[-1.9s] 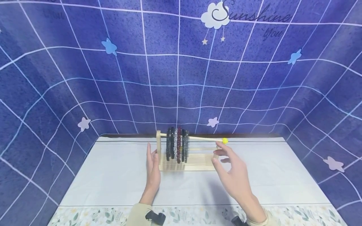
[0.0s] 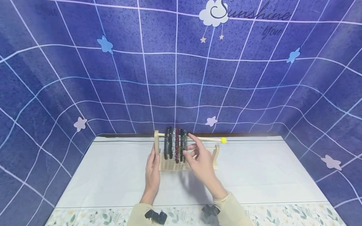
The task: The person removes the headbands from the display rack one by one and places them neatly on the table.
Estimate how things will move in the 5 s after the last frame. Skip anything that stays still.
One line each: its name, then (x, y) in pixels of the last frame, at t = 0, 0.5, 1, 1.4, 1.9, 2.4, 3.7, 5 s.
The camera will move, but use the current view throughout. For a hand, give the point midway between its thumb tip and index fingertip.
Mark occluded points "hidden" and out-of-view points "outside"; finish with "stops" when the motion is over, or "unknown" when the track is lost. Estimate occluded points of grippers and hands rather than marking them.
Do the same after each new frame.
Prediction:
dark gray toothed headband: (185, 145) (187, 144) (191, 144) (196, 140) (201, 137) (204, 136) (217, 134) (235, 134)
right hand: (182, 143) (183, 142) (188, 141) (194, 138) (200, 136) (203, 134) (218, 132) (237, 133)

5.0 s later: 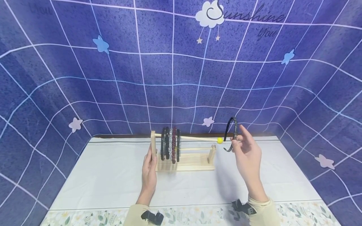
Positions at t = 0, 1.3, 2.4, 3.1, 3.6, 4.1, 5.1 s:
dark gray toothed headband: (231, 134) (234, 144) (235, 151) (231, 156) (228, 157) stops
right hand: (233, 133) (237, 150) (236, 164) (234, 168) (231, 170) (230, 172) (232, 165)

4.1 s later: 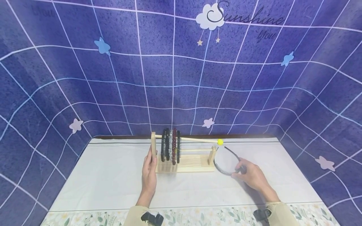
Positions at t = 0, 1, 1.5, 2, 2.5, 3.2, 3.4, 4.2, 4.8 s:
right hand: (230, 173) (232, 166) (231, 156) (220, 155) (200, 157) (187, 152) (183, 150) (176, 145) (175, 143)

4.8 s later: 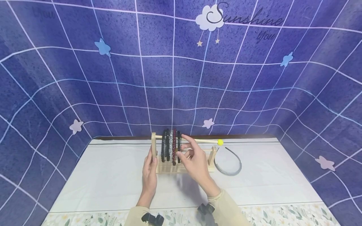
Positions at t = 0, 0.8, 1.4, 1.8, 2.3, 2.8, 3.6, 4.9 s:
black toothed headband: (179, 146) (183, 144) (187, 142) (188, 142) (192, 142) (194, 140) (202, 137) (218, 136)
right hand: (175, 144) (179, 143) (185, 141) (187, 141) (190, 141) (193, 139) (200, 138) (219, 136)

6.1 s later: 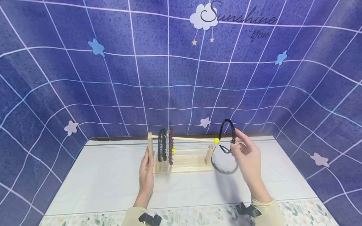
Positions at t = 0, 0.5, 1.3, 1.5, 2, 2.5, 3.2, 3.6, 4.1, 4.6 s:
black toothed headband: (227, 136) (236, 138) (242, 142) (241, 144) (243, 145) (244, 148) (250, 149) (252, 150) (254, 152) (253, 156)
right hand: (230, 138) (235, 142) (241, 148) (242, 149) (244, 152) (246, 155) (249, 160) (251, 161) (256, 165) (256, 169)

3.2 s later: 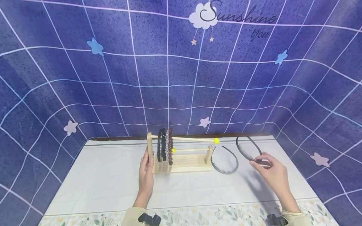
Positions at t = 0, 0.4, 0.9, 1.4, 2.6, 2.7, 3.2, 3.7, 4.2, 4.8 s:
black toothed headband: (249, 149) (252, 150) (254, 152) (253, 156) (251, 159) stops
right hand: (249, 160) (251, 161) (256, 165) (256, 169) (254, 171) (254, 171) (253, 171) (254, 168) (253, 157) (251, 153)

